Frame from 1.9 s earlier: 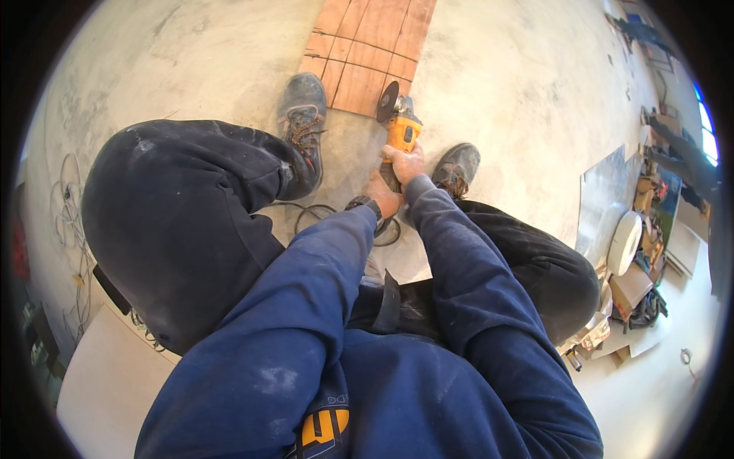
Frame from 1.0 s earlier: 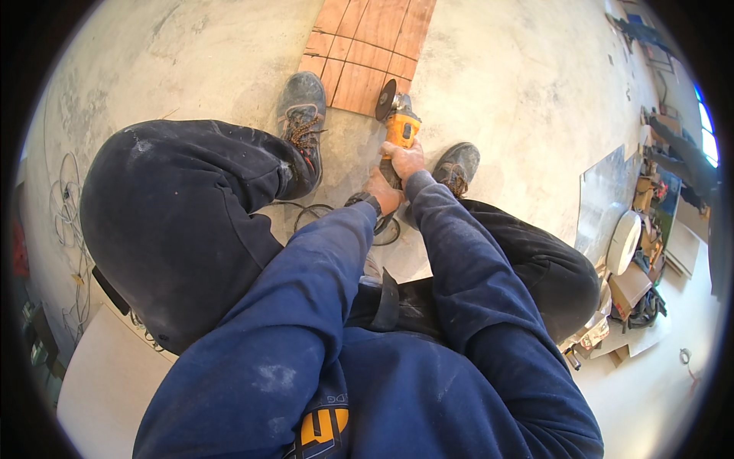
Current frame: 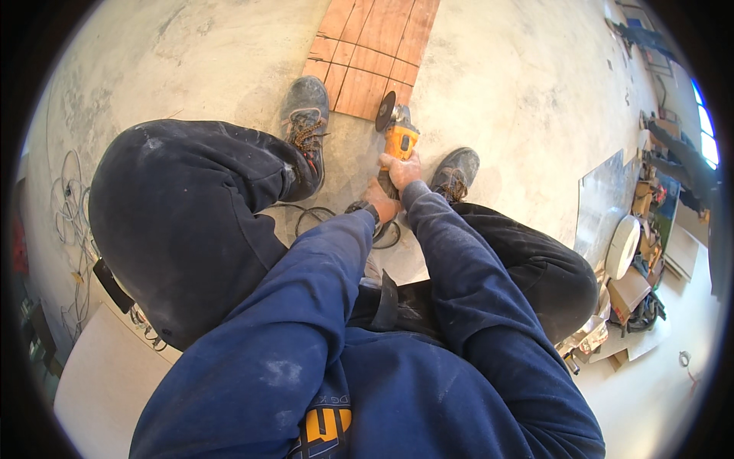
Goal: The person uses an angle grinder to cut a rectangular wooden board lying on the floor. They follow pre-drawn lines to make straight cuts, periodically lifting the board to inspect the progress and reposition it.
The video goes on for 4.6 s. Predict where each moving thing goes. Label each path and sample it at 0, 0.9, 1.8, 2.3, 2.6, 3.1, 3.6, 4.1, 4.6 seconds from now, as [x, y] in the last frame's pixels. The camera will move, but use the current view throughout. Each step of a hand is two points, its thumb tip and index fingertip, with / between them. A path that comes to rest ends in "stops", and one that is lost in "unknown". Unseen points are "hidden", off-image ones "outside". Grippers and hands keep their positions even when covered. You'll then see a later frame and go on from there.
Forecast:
yellow angle grinder: [400, 145] [399, 145] [403, 138] [406, 127] [408, 122] [409, 119] [405, 133] [402, 142] [418, 137]
left hand: [403, 206]/[375, 182] [405, 208]/[376, 184] [406, 200]/[379, 178] [407, 188]/[382, 165] [411, 183]/[387, 162] [413, 180]/[388, 158] [409, 194]/[382, 171] [409, 204]/[380, 183] [412, 197]/[384, 171]
right hand: [380, 157]/[396, 148] [380, 159]/[394, 149] [383, 150]/[396, 141] [386, 137]/[400, 131] [389, 134]/[403, 126] [390, 132]/[405, 124] [384, 146]/[399, 138] [383, 154]/[395, 145] [398, 146]/[409, 138]

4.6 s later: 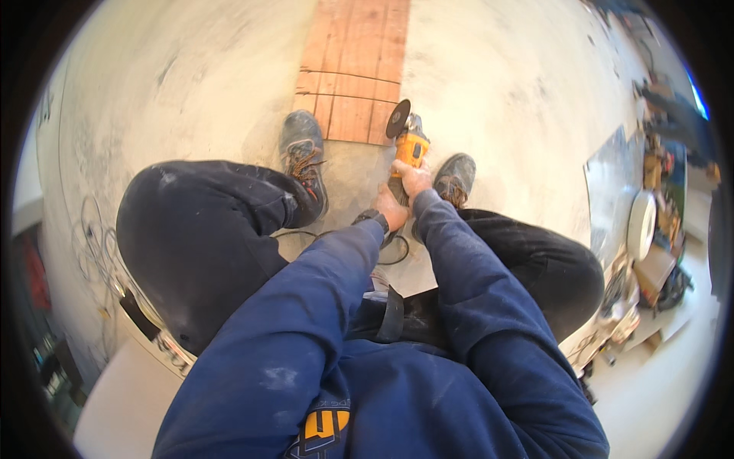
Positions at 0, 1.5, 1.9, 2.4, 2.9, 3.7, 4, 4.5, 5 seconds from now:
yellow angle grinder: [411, 151] [412, 132] [444, 122] [545, 129] [536, 130] [540, 136] [540, 131] [469, 143] [432, 158]
wooden board with marked lines: [357, 48] [358, 44] [375, 32] outside outside outside outside [379, 30] [371, 39]
left hand: [414, 210]/[385, 189] [297, 132]/[271, 133] [293, 93]/[289, 106] outside outside outside outside [320, 115]/[302, 109] [317, 117]/[304, 108]
right hand: [393, 164]/[403, 154] [403, 137]/[399, 128] [442, 126]/[426, 113] [540, 132]/[523, 112] [528, 138]/[508, 121] [533, 144]/[520, 118] [533, 139]/[515, 118] [457, 153]/[459, 143] [419, 167]/[425, 157]

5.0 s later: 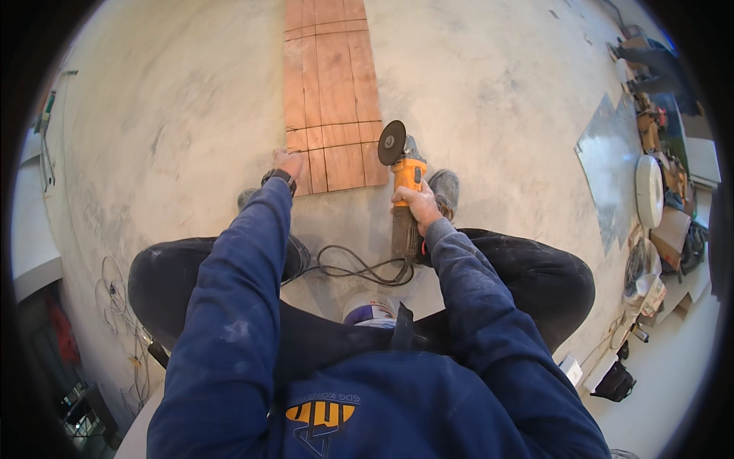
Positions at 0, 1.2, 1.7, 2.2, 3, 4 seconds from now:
yellow angle grinder: [408, 181] [391, 174] [394, 170] [394, 171] [394, 190] [395, 200]
left hand: [299, 160]/[287, 153] [416, 221]/[382, 210] [422, 217]/[389, 207] [421, 218]/[388, 208] [425, 234]/[399, 221] [425, 243]/[403, 231]
right hand: [396, 194]/[403, 182] [378, 188]/[393, 179] [384, 188]/[397, 178] [382, 189]/[396, 179] [382, 208]/[395, 195] [385, 217]/[397, 204]

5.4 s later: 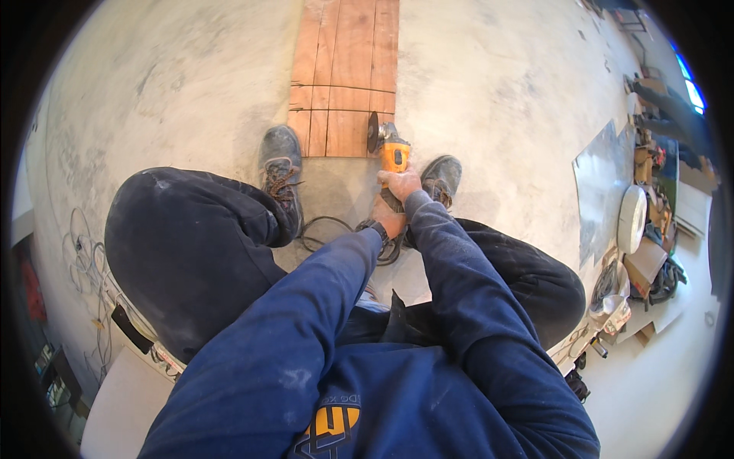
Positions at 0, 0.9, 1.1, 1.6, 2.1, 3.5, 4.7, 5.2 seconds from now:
yellow angle grinder: [395, 160] [455, 154] [473, 151] [459, 151] [471, 144] [485, 153] stops
wooden board with marked lines: [346, 48] [346, 48] [346, 48] [346, 48] [346, 48] [361, 28] [87, 121] hidden
left hand: [413, 211]/[387, 195] [441, 217]/[419, 175] [449, 213]/[434, 171] [430, 201]/[411, 146] [429, 183]/[409, 145] [303, 120]/[292, 126] unknown
right hand: [378, 175]/[393, 164] [463, 142]/[443, 147] [487, 141]/[456, 139] [429, 152]/[424, 154] [449, 143]/[449, 152] [393, 116]/[392, 123] [275, 158]/[285, 74] [244, 136]/[324, 46]

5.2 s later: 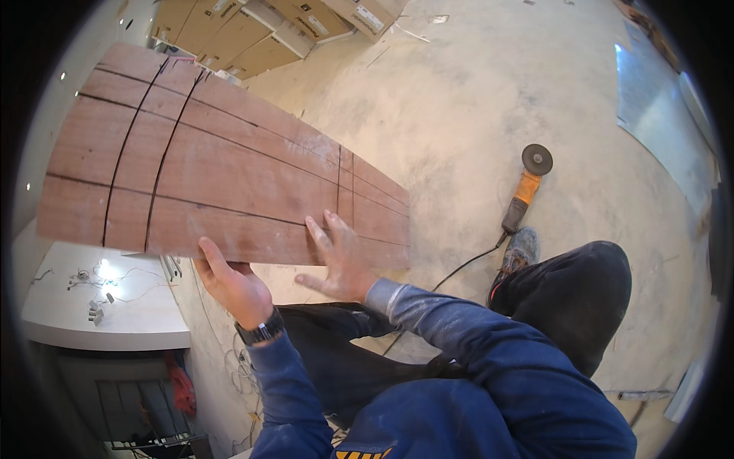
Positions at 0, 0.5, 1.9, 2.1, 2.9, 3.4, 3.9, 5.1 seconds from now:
yellow angle grinder: [526, 189] [526, 189] [526, 189] [526, 189] [526, 189] [527, 189] [539, 192] [448, 213]
wooden board with marked lines: [247, 178] [266, 157] [392, 202] [392, 196] [383, 182] [383, 186] [385, 188] [379, 196]
left hand: [204, 239]/[200, 226] [211, 220]/[217, 201] [380, 252]/[386, 264] [382, 252]/[388, 264] [397, 246]/[383, 250] [420, 265]/[389, 248] [426, 273]/[393, 249] [472, 273]/[459, 251]
right hand: [308, 262]/[318, 212] [386, 161]/[391, 166] [444, 202]/[456, 219] [441, 197]/[457, 206] [442, 251]/[464, 236] [492, 212]/[519, 202] [521, 200]/[541, 203] [465, 197]/[445, 215]

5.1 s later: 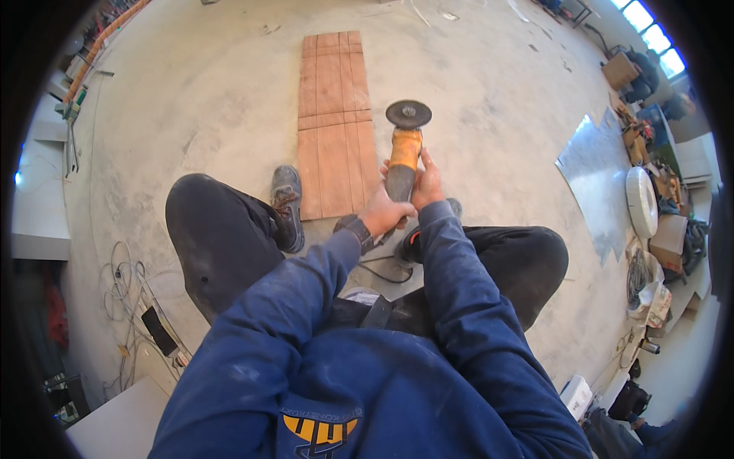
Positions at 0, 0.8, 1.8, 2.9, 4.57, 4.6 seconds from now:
yellow angle grinder: [405, 153] [412, 163] [399, 162] [385, 142] stops
left hand: [414, 210]/[402, 190] [413, 212]/[406, 200] [405, 217]/[388, 190] [408, 170]/[393, 158] stops
right hand: [423, 147]/[394, 157] [429, 159]/[399, 161] [387, 169]/[390, 170] [376, 156]/[387, 150] stops

